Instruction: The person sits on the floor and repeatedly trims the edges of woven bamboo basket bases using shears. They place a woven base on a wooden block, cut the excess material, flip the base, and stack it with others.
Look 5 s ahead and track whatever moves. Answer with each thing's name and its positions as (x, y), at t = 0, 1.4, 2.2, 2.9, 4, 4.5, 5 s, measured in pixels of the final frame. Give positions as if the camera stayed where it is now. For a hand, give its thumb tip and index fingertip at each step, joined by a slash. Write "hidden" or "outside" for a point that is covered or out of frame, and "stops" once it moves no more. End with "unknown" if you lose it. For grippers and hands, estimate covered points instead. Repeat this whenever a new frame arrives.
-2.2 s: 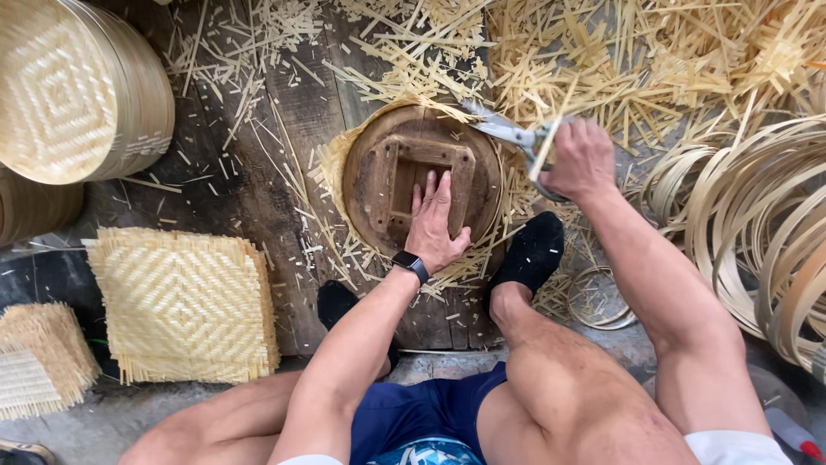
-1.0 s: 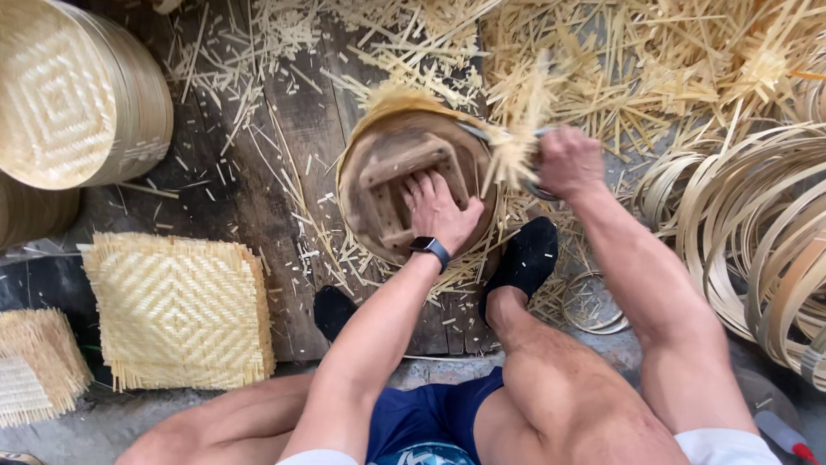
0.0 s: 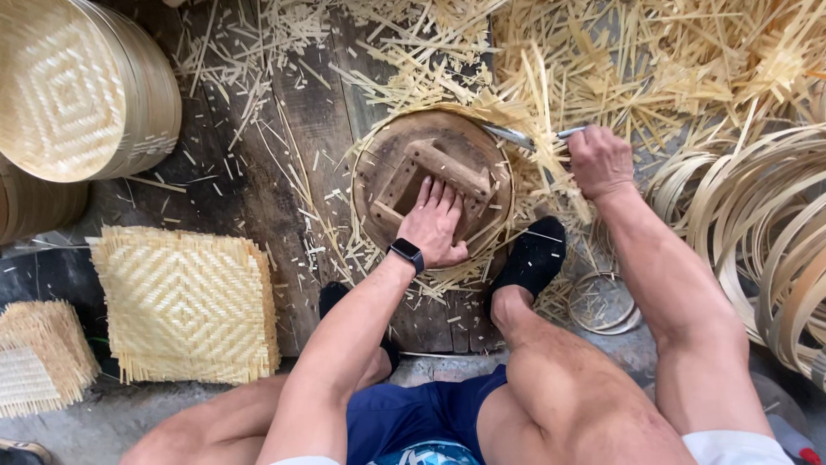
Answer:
large metal shears: (529, 141) (529, 138) (518, 138) (621, 208) (689, 147) stops
round wooden block with square base: (431, 187) (430, 192) (432, 201) (441, 203) (454, 206) (459, 208) (454, 195)
round woven bamboo tray: (431, 186) (430, 192) (432, 201) (441, 203) (454, 206) (459, 208) (454, 195)
left hand: (461, 245)/(454, 190) (481, 221)/(444, 164) (457, 252)/(472, 194) (523, 221)/(517, 172) (475, 123)/(464, 120) (471, 118)/(464, 120) (406, 133)/(400, 131)
right hand: (570, 136)/(575, 144) (546, 155)/(562, 135) (542, 159)/(556, 140) (600, 228)/(611, 224) (514, 186)/(521, 187) (526, 189)/(530, 190) (533, 184)/(536, 187)

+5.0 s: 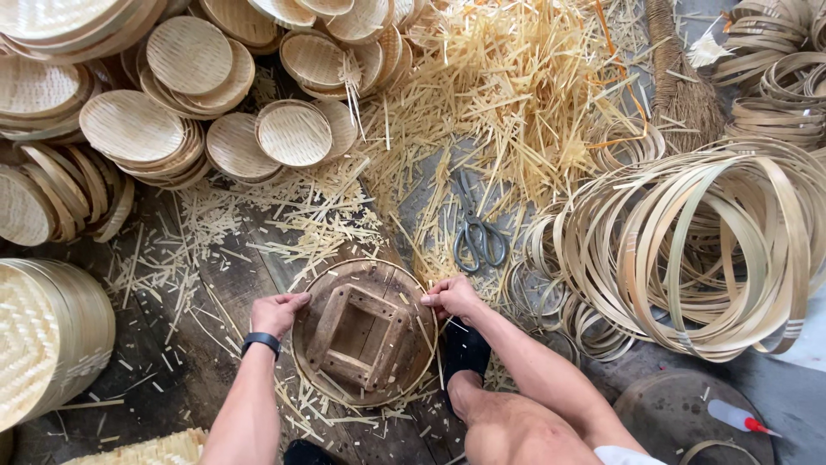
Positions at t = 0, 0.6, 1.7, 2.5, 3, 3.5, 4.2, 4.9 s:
round wooden block with square base: (364, 332) (363, 312) (360, 319) (410, 313) (400, 301) hidden hidden (306, 322)
round woven bamboo tray: (364, 332) (363, 312) (360, 317) (337, 291) (287, 295) (336, 310) (313, 303) outside
left hand: (305, 298)/(300, 297) (313, 360)/(315, 358) (316, 366)/(317, 366) (305, 354)/(302, 324) (183, 330)/(209, 315) (335, 298)/(311, 287) (394, 341)/(375, 314) (44, 419)/(48, 402)
right hand: (422, 297)/(426, 298) (420, 277)/(425, 275) (366, 326)/(374, 296) (450, 291)/(422, 293) (435, 287)/(401, 301) (434, 334)/(440, 333) (422, 319)/(429, 320) (429, 309)/(436, 311)

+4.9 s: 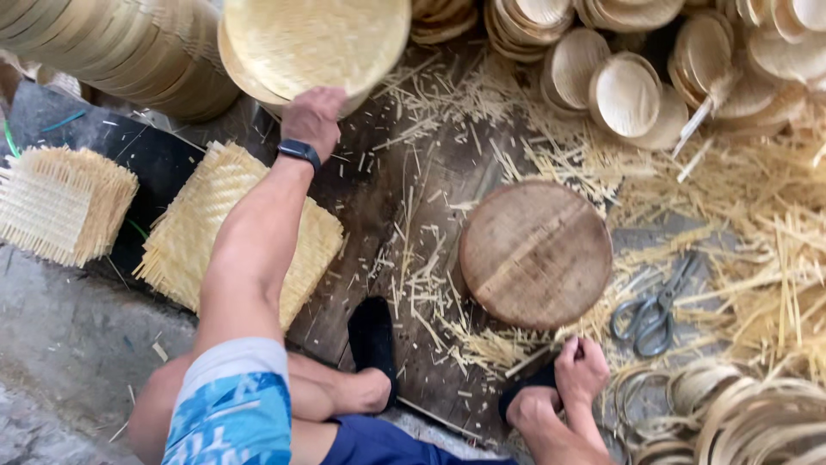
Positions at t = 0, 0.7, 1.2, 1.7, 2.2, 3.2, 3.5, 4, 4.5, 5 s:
round woven bamboo tray: (316, 28) (278, 40) (282, 68) stops
square woven bamboo mat: (232, 239) (232, 239) (230, 228) (242, 214) (468, 195) (543, 259) (595, 304) (544, 258) (589, 308) (589, 308)
left hand: (329, 109)/(341, 101) (305, 109)/(309, 97) (318, 279)/(265, 224) (306, 204)/(302, 205) (455, 282)/(461, 276) (462, 239)/(452, 235) (536, 346)/(537, 347) (460, 242)/(451, 223) (466, 232)/(447, 199) (521, 248)/(510, 205)
right hand: (573, 338)/(573, 344) (574, 334)/(576, 341) (571, 327)/(572, 333) (569, 330)/(571, 337) (580, 323)/(573, 329) (519, 306)/(543, 272) (518, 308)/(539, 275) (522, 312)/(547, 276) outside outside

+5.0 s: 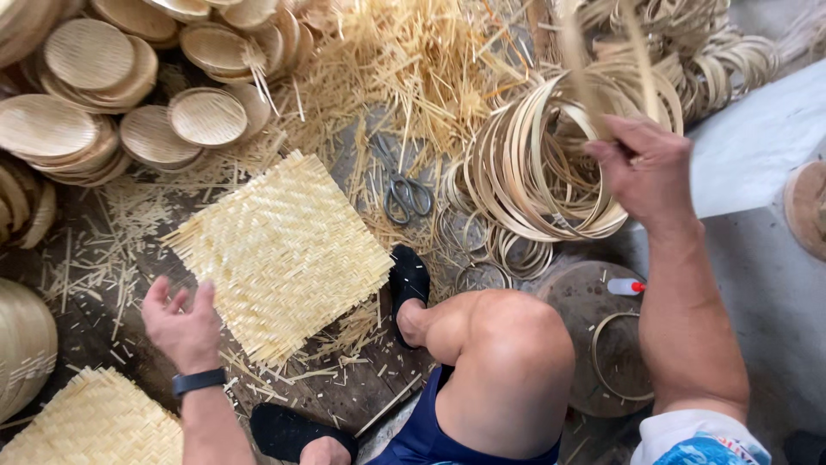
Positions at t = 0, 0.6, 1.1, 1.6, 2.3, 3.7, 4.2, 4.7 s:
thin bamboo hoop: (609, 78) (236, 182) (371, 317) (378, 332) (254, 262) (287, 262) (279, 254) (269, 253)
left hand: (210, 284)/(165, 278) (268, 297)/(267, 270) (184, 284)/(251, 293) (171, 267)/(227, 313) (78, 281)/(119, 310) (229, 308)/(217, 305) (225, 309)/(216, 306) (216, 308)/(206, 302)
right hand: (586, 147)/(594, 129) (250, 281)/(283, 242) (243, 297)/(241, 286) (235, 302)/(239, 289) (312, 135)/(290, 147) (344, 212)/(335, 199) (335, 216)/(337, 206) (324, 217)/(321, 208)

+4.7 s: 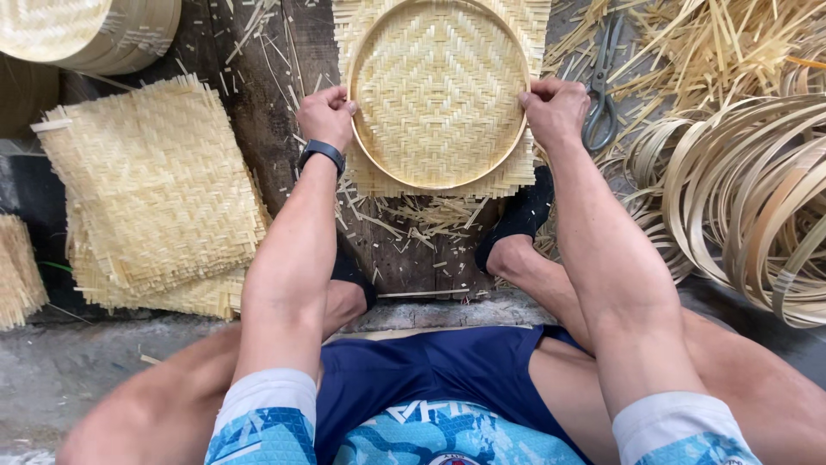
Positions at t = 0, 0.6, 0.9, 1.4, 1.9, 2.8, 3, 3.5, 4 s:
square woven bamboo mat: (439, 90) (439, 90) (439, 90) (472, 116) (476, 118) (471, 132) (470, 133) (472, 137) (471, 140)
thin bamboo hoop: (439, 90) (459, 107) (450, 111) (476, 135) (478, 130) (470, 137) (470, 137) (471, 140) (471, 143)
left hand: (352, 106)/(347, 93) (372, 111)/(365, 103) (372, 109)/(365, 104) (452, 45)/(449, 27) (469, 27)/(473, 17) (471, 24)/(454, 44) (471, 22)/(457, 42) (481, 20)/(459, 47) (486, 16)/(455, 51)
right hand: (523, 96)/(529, 83) (544, 108)/(551, 97) (542, 114)/(548, 105) (445, 207)/(458, 145) (428, 215)/(435, 163) (491, 24)/(492, 30) (505, 34)/(499, 27) (523, 34)/(516, 40) (532, 46)/(519, 74)

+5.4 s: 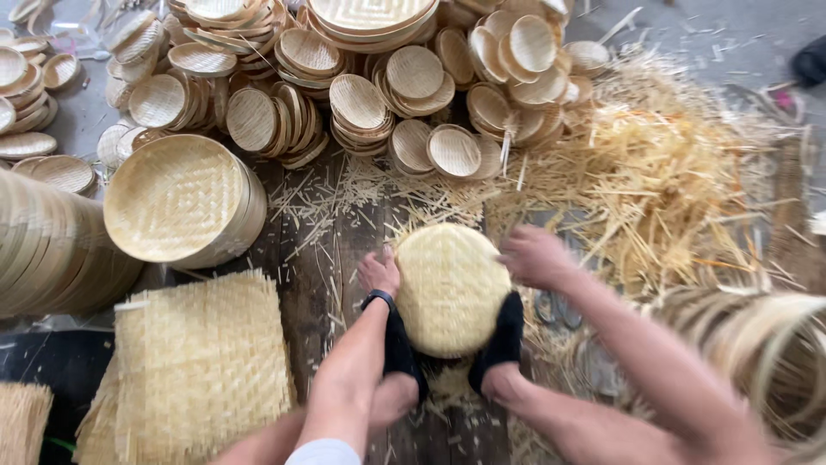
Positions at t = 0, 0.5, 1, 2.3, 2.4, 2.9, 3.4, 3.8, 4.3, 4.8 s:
large metal shears: (555, 301) (555, 301) (555, 301) (555, 301) (555, 301) (541, 274) (538, 303) (508, 301) (495, 290) (507, 292)
round wooden block with square base: hidden hidden hidden (441, 295) (440, 301) (434, 302) (426, 288) stops
square woven bamboo mat: (448, 289) (438, 285) (432, 290) (441, 293) (439, 299) (434, 300) (424, 285) (412, 282) (414, 284) (420, 285)
thin bamboo hoop: (448, 292) (438, 288) (433, 292) (441, 295) (439, 301) (434, 303) (426, 288) (414, 285) stops
left hand: (390, 248)/(376, 255) (366, 286)/(356, 288) (353, 268)/(368, 270) (425, 314)/(399, 270) (425, 315)/(399, 272) (483, 303)/(439, 265) (469, 285)/(424, 269) (467, 281)/(417, 262) (468, 292)/(421, 267) (468, 310)/(433, 270)
right hand: (496, 259)/(502, 247) (531, 320)/(540, 320) (505, 258)/(488, 274) (455, 287)/(471, 249) (453, 290)/(469, 253) (532, 306)/(558, 296) (529, 329)/(530, 327) (510, 317)/(520, 304) (511, 315)/(521, 306) (508, 295)/(523, 293)

